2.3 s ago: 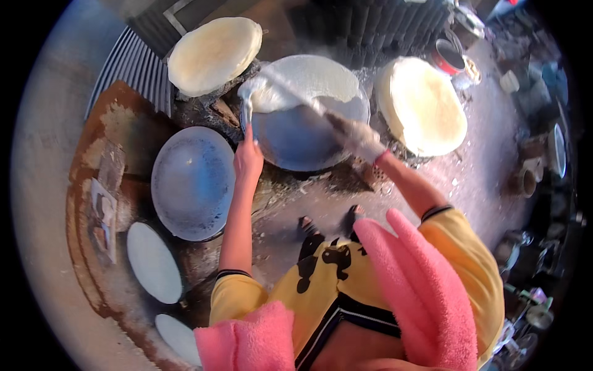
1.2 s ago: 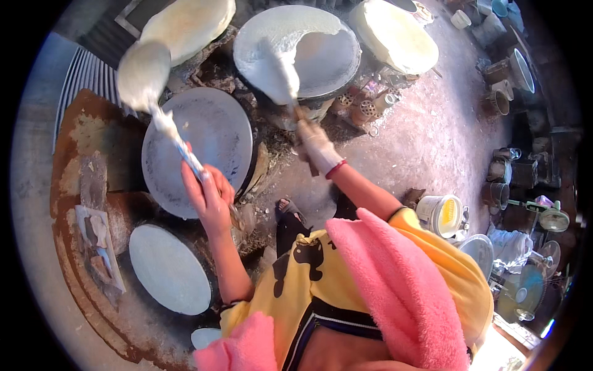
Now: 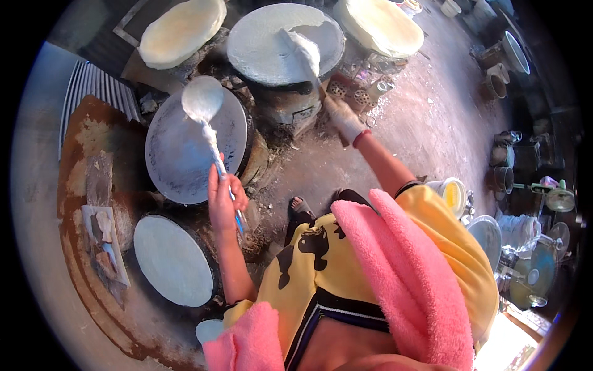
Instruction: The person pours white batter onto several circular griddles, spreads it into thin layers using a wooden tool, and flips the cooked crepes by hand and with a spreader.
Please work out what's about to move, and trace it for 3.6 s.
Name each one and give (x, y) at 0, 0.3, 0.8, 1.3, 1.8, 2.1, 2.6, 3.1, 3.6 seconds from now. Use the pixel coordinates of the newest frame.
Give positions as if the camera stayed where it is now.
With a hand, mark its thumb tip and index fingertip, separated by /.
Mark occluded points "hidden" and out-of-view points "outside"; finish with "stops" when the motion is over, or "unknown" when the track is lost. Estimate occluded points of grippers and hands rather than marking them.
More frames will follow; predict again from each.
metal ladle with blue handle: (210, 136) (223, 103) (259, 103) (270, 76) (280, 42) (292, 31) (190, 63) (183, 140) (160, 133)
long spreader with wooden handle: (315, 82) (291, 91) (332, 72) (337, 54) (339, 55) (308, 47) (318, 63) (244, 113) (209, 128)
left hand: (226, 172)/(223, 154) (233, 139)/(237, 120) (263, 130)/(267, 115) (274, 97)/(277, 87) (285, 48)/(285, 48) (306, 32)/(306, 36) (182, 76)/(203, 63) (191, 167)/(180, 150) (170, 156)/(162, 144)
right hand: (327, 97)/(324, 95) (308, 101)/(304, 106) (342, 87)/(339, 88) (362, 68)/(361, 75) (341, 71)/(342, 63) (315, 59)/(312, 56) (324, 83)/(324, 70) (261, 139)/(257, 126) (224, 148)/(223, 133)

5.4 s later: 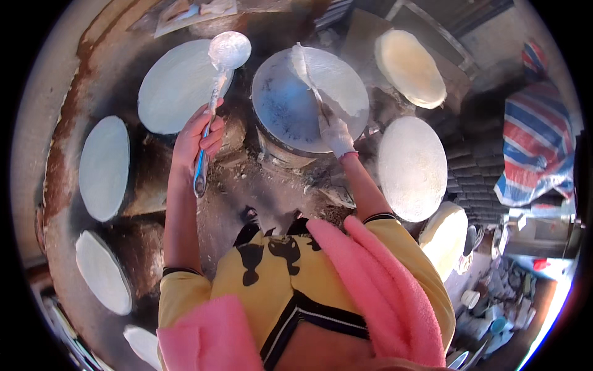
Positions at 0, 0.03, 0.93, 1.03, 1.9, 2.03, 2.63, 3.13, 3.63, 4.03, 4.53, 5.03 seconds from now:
metal ladle with blue handle: (217, 93) (218, 94) (244, 78) (245, 104) (158, 99) (151, 124) (171, 143) (217, 147) (249, 161) (268, 154) (264, 101) (219, 171)
long spreader with wooden handle: (315, 93) (313, 95) (313, 126) (308, 112) (253, 136) (233, 128) (261, 151) (284, 163) (323, 173) (352, 141) (343, 147) (329, 133)
left hand: (209, 110)/(221, 101) (210, 112)/(222, 102) (246, 103)/(246, 88) (236, 134)/(236, 113) (164, 140)/(169, 114) (160, 167)/(163, 141) (167, 192)/(170, 163) (213, 188)/(216, 163) (244, 193)/(251, 174) (258, 182)/(268, 167) (241, 132)/(260, 123) (213, 188)/(225, 174)
right hand: (322, 116)/(326, 106) (319, 118)/(323, 107) (322, 142)/(320, 132) (324, 141)/(322, 131) (248, 157)/(241, 165) (235, 152)/(236, 152) (261, 176)/(258, 171) (290, 187)/(285, 182) (329, 193)/(325, 198) (351, 168)/(348, 169) (332, 166)/(340, 156) (335, 155)/(334, 141)

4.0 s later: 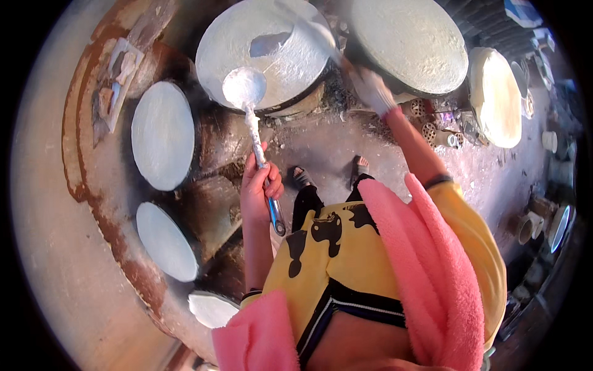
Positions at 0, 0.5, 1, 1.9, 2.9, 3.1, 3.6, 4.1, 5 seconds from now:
metal ladle with blue handle: (253, 130) (206, 96) (225, 179) (217, 96) (243, 177) (257, 251) (283, 342) (355, 357) outside
long spreader with wooden handle: (332, 51) (324, 64) (305, 61) (308, 80) (323, 81) (291, 104) (288, 341) (360, 351) outside
thin round crepe: (274, 355) (274, 355) (274, 355) (274, 355) (274, 355) (274, 355) (274, 355) (297, 345) (223, 314)
left hand: (263, 162)/(264, 140) (211, 137)/(221, 114) (230, 196)/(232, 177) (226, 101)/(230, 96) (257, 185)/(263, 185) (275, 253)/(274, 247) (289, 338)/(285, 335) (358, 353)/(353, 351) outside/(296, 367)
right hand: (351, 76)/(351, 78) (328, 90)/(329, 74) (328, 75)/(316, 63) (334, 100)/(327, 86) (341, 99)/(338, 85) (310, 127)/(306, 111) (284, 326)/(265, 323) (266, 335)/(259, 333) (198, 283)/(190, 272)

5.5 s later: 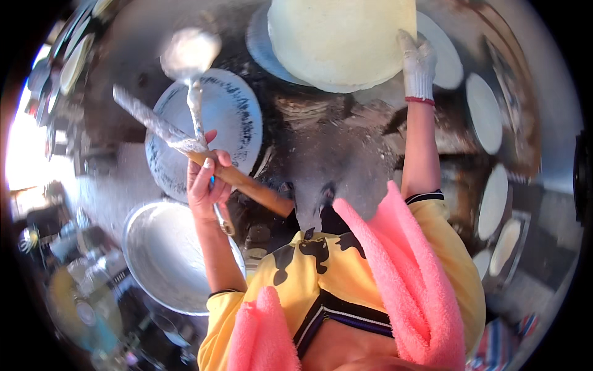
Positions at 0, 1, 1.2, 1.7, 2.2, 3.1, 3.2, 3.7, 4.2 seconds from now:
metal ladle with blue handle: (196, 111) (413, 249) (362, 248) (193, 291) (213, 247) (131, 310) (138, 304) (72, 296) (316, 26)
long spreader with wooden handle: (199, 154) (390, 268) (350, 259) (233, 260) (219, 240) (94, 286) (111, 267) (150, 178) (349, 45)
thin round crepe: (341, 39) (421, 332) hidden hidden hidden hidden hidden hidden hidden
thin round crepe: (341, 39) (423, 334) hidden hidden hidden hidden hidden hidden hidden
left hand: (208, 160)/(209, 134) (394, 267)/(400, 256) (359, 270)/(364, 251) (203, 289)/(198, 284) (219, 244)/(220, 245) (133, 314)/(134, 307) (142, 313)/(142, 306) (103, 306)/(90, 285) (319, 38)/(315, 37)
right hand: (398, 32)/(397, 37) (417, 319)/(425, 319) (380, 285)/(388, 266) (248, 259)/(247, 261) (235, 239)/(225, 233) (113, 286)/(94, 272) (132, 262)/(114, 254) (207, 191)/(194, 172) (353, 73)/(352, 62)

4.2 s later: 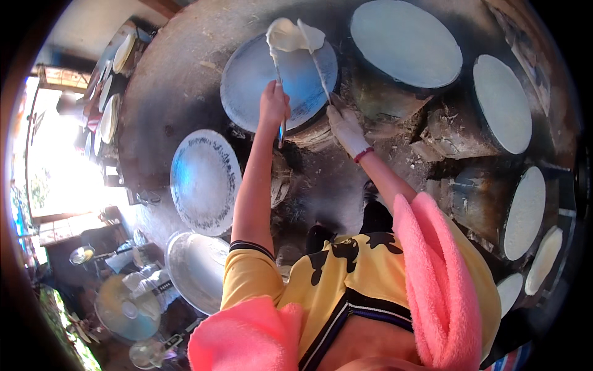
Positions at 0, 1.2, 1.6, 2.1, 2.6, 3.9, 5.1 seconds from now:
metal ladle with blue handle: (277, 70) (232, 97) (248, 88) (227, 88) (233, 111) (190, 223) (232, 162)
long spreader with wooden handle: (321, 76) (299, 63) (312, 60) (297, 53) (278, 82) (274, 137) (333, 101)
left hand: (281, 83)/(283, 79) (244, 126)/(234, 108) (257, 112)/(251, 95) (239, 106)/(233, 95) (245, 147)/(235, 129) (223, 246)/(213, 231) (264, 193)/(256, 173)
right hand: (329, 107)/(329, 93) (304, 80)/(311, 69) (324, 76)/(324, 62) (315, 68)/(311, 53) (300, 93)/(297, 84) (280, 151)/(282, 158) (356, 118)/(365, 126)

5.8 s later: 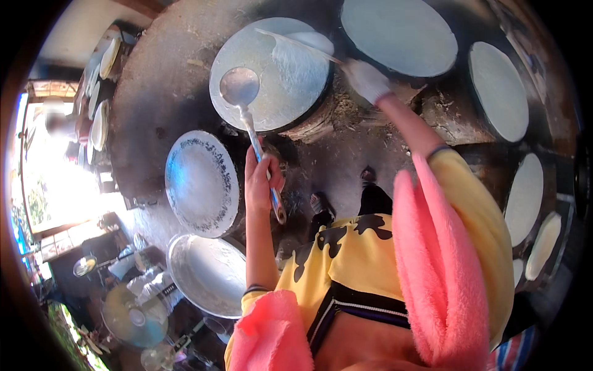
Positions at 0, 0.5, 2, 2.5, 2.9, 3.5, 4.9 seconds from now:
metal ladle with blue handle: (249, 125) (253, 95) (177, 146) (176, 177) (179, 176) (174, 256) (205, 239)
long spreader with wooden handle: (324, 56) (333, 73) (321, 88) (234, 144) (208, 168) (204, 163) (203, 185)
left hand: (269, 155)/(261, 136) (262, 108)/(261, 107) (174, 168)/(181, 164) (187, 195)/(178, 185) (193, 192)/(183, 181) (187, 267)/(182, 256) (224, 258)/(209, 252)
right hand: (343, 65)/(347, 66) (337, 99)/(340, 87) (317, 122)/(322, 109) (250, 167)/(246, 156) (227, 183)/(225, 169) (220, 171)/(218, 159) (225, 186)/(218, 182)

